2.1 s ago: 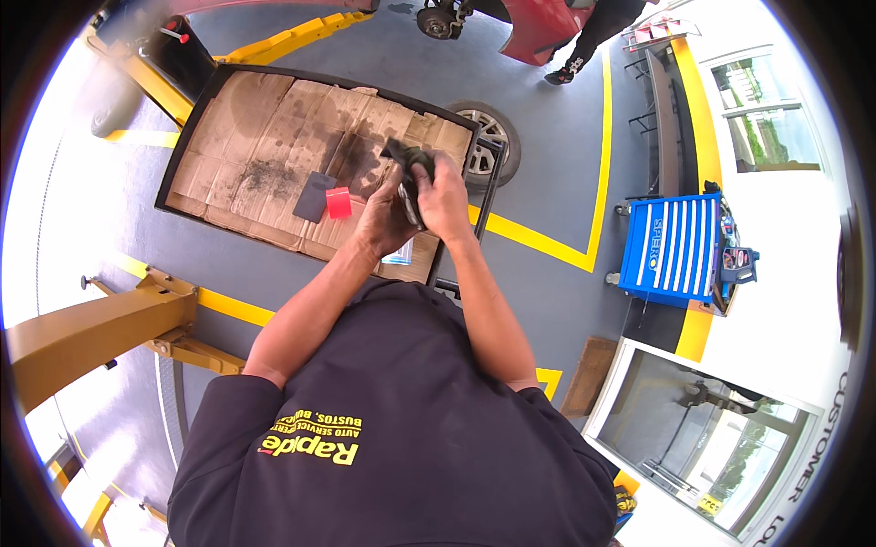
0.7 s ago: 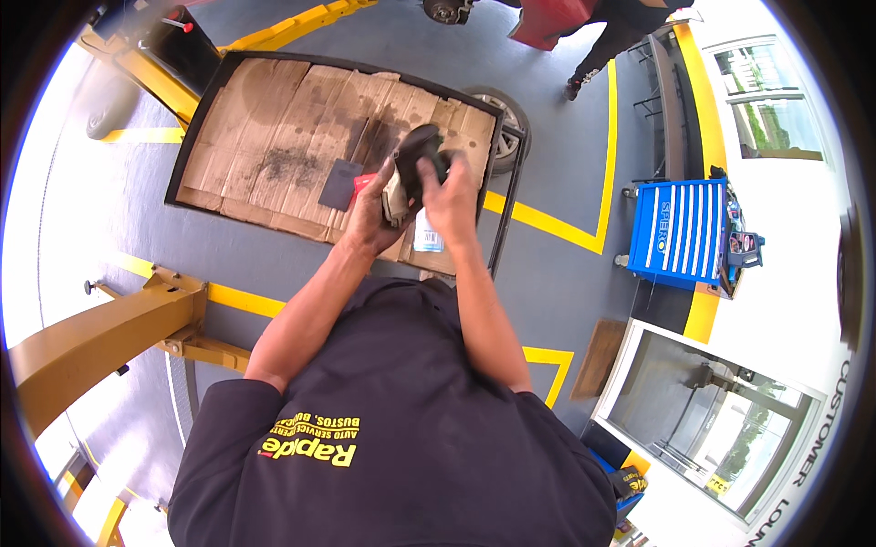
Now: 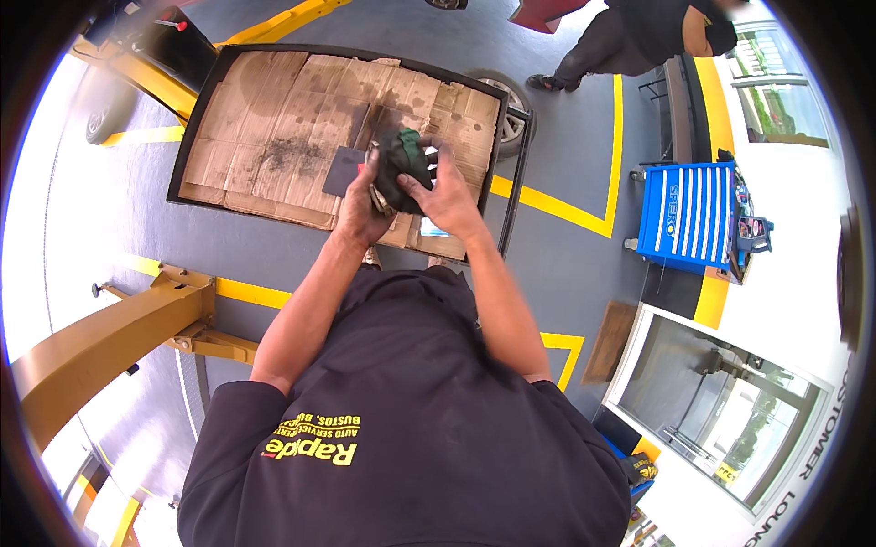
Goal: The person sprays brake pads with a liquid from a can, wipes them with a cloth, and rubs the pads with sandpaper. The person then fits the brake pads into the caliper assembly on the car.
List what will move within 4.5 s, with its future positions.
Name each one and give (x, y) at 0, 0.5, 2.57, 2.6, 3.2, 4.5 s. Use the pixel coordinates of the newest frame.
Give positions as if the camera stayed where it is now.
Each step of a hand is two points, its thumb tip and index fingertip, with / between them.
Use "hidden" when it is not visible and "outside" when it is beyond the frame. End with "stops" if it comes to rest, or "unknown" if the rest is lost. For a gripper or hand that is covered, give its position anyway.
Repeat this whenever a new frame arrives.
brake pads: (376, 191) (387, 192) (308, 533) (308, 535) outside outside
dark green cloth: (404, 170) (412, 169) (286, 534) (288, 537) outside outside
left hand: (373, 153)/(403, 148) (385, 161)/(405, 150) (298, 541)/(293, 531) (300, 543)/(295, 533) outside outside
right hand: (407, 167)/(424, 150) (407, 176)/(422, 153) (285, 539)/(287, 533) (285, 541)/(289, 536) outside outside

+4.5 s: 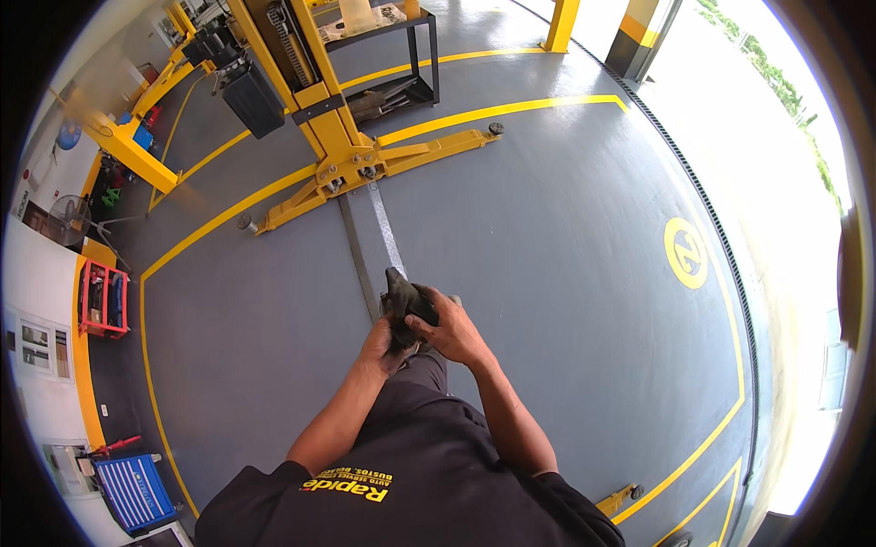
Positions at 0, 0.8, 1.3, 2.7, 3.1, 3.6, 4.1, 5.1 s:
brake pads: (393, 342) (462, 87) (401, 51) (339, 40) (333, 45) (334, 39) (357, 41) hidden
dark green cloth: (408, 304) (476, 78) (407, 44) (342, 40) (338, 44) (338, 38) (355, 39) (398, 123)
white printed Rapide sheet: (367, 21) (367, 21) (367, 21) (348, 21) (343, 19) (348, 15) outside hidden
left hand: (403, 306)/(416, 300) (461, 75)/(466, 79) (393, 44)/(395, 47) (331, 43)/(333, 46) (327, 48)/(327, 48) (324, 41)/(329, 41) (348, 40)/(348, 43) (400, 129)/(382, 137)
right hand: (408, 318)/(421, 286) (524, 75)/(522, 81) (424, 31)/(422, 35) (346, 10)/(340, 14) (343, 6)/(340, 8) (358, 4)/(349, 7) (355, 6)/(353, 11) (406, 109)/(393, 114)

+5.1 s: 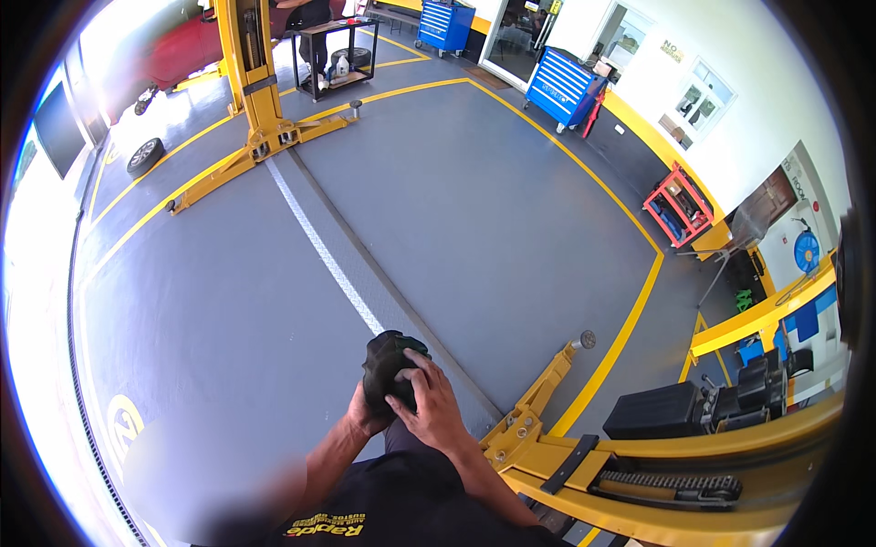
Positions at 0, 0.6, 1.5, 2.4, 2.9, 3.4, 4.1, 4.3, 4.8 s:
brake pads: hidden (357, 198) hidden (394, 26) (386, 22) (350, 28) hidden hidden hidden
dark green cloth: (391, 369) (362, 171) (361, 78) (400, 22) (388, 20) (356, 29) (340, 47) stops
left hand: (385, 362)/(408, 350) (347, 174)/(368, 180) (358, 73)/(360, 77) (395, 21)/(399, 27) (387, 18)/(388, 22) (353, 28)/(353, 29) (336, 44)/(336, 49) stops
right hand: (390, 397)/(403, 377) (365, 173)/(373, 166) (448, 72)/(447, 76) (400, 22)/(402, 22) (395, 14)/(395, 15) (389, 13)/(390, 14) (373, 34)/(374, 34) stops

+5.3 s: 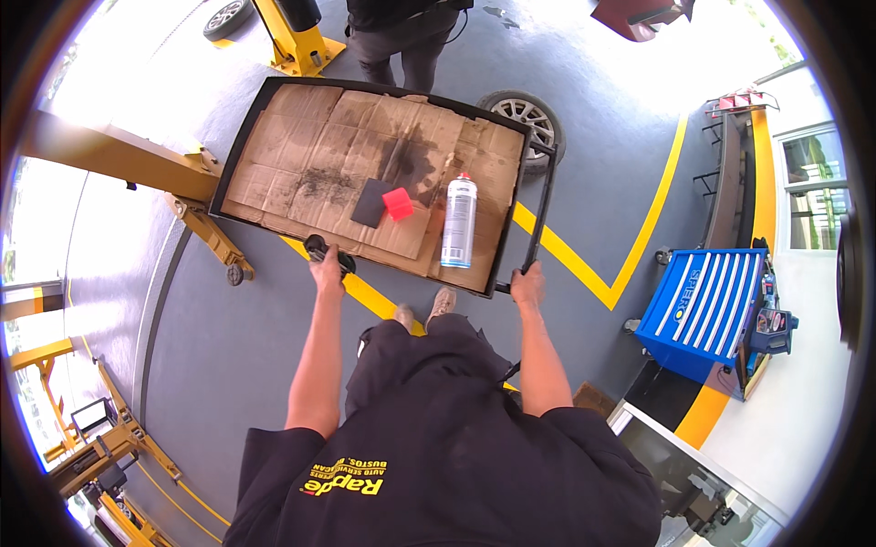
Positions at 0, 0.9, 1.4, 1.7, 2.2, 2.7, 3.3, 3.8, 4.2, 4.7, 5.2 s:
dark green cloth: (333, 254) (340, 274) (327, 263) (315, 233) (319, 202) (315, 198) (328, 197) (330, 203) (336, 214) stops
black cart with cardboard top: (374, 182) (381, 177) (378, 172) (374, 170) (365, 183) (366, 188) (384, 175) (386, 165) (393, 171) (387, 166) (391, 152)
left hand: (337, 243)/(330, 246) (347, 263)/(337, 265) (334, 250)/(327, 253) (321, 225)/(318, 223) (323, 207)/(318, 201) (320, 203)/(317, 197) (332, 205)/(328, 200) (334, 206)/(323, 200) (343, 219)/(337, 211) (341, 214)/(336, 207) (347, 212)/(343, 203)
right hand: (517, 271)/(531, 268) (539, 326)/(550, 327) (520, 352)/(538, 354) (468, 373)/(490, 376) (410, 380)/(423, 384) (410, 384)/(423, 388) (444, 362)/(457, 364) (470, 332)/(477, 331) (475, 335)/(486, 332) (472, 332)/(483, 330) (489, 326)/(501, 328)

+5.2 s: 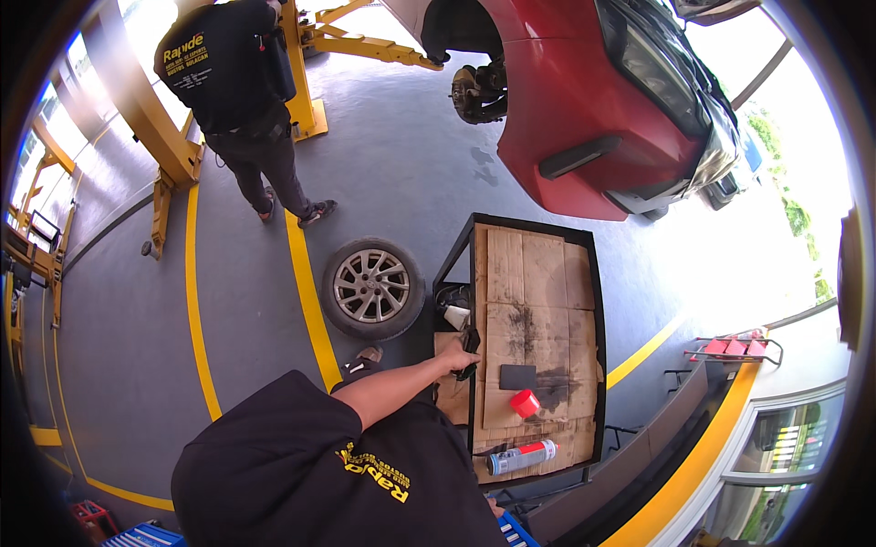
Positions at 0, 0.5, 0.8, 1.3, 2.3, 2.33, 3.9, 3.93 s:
dark green cloth: (469, 347) (474, 355) (473, 355) (472, 360) (464, 362) (464, 360) (309, 364) (308, 363)
black cart with cardboard top: (534, 342) (535, 347) (534, 348) (531, 353) (532, 364) (535, 362) (530, 355) (530, 355)
left hand: (482, 359)/(470, 346) (488, 363)/(471, 353) (486, 361)/(477, 356) (486, 363)/(476, 358) (479, 361)/(473, 360) (476, 359)/(471, 358) (306, 352)/(305, 356) (306, 352)/(305, 356)
right hand: (497, 501)/(502, 506) (512, 498)/(517, 501) (515, 492)/(521, 493) (518, 488)/(524, 490) (487, 399)/(505, 385) (484, 396)/(502, 382) (482, 391)/(490, 374) (481, 391)/(490, 374)

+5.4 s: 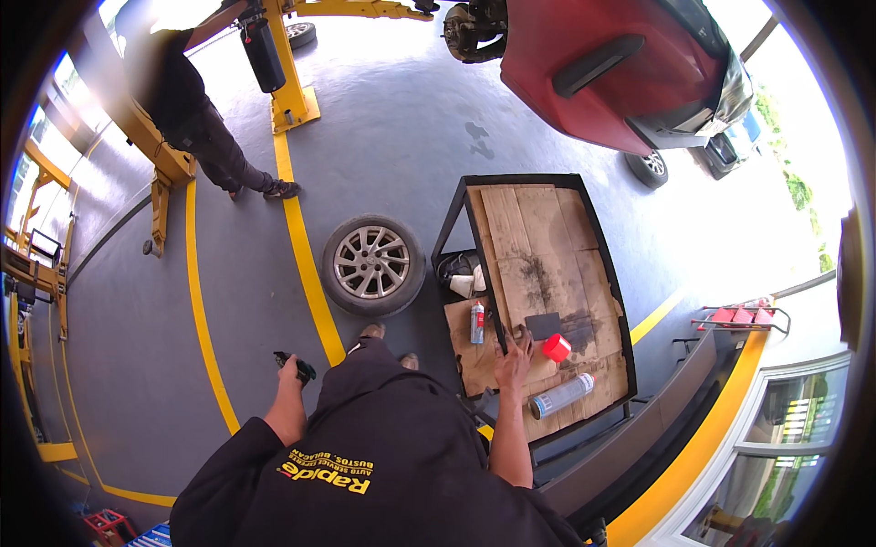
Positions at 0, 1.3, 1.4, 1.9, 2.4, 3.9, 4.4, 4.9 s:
dark green cloth: (298, 368) (406, 305) (403, 305) (436, 301) (483, 293) (468, 277) (477, 280) (470, 283)
left hand: (295, 353)/(296, 357) (410, 300)/(418, 299) (409, 296)/(415, 299) (447, 292)/(446, 295) (501, 290)/(477, 288) (482, 273)/(468, 272) stops
right hand: (499, 345)/(508, 327) (500, 345)/(507, 325) (500, 346)/(507, 326) (580, 432)/(588, 440) (561, 459)/(572, 458) (556, 438)/(570, 436) (561, 434)/(576, 434) (561, 429)/(576, 429)

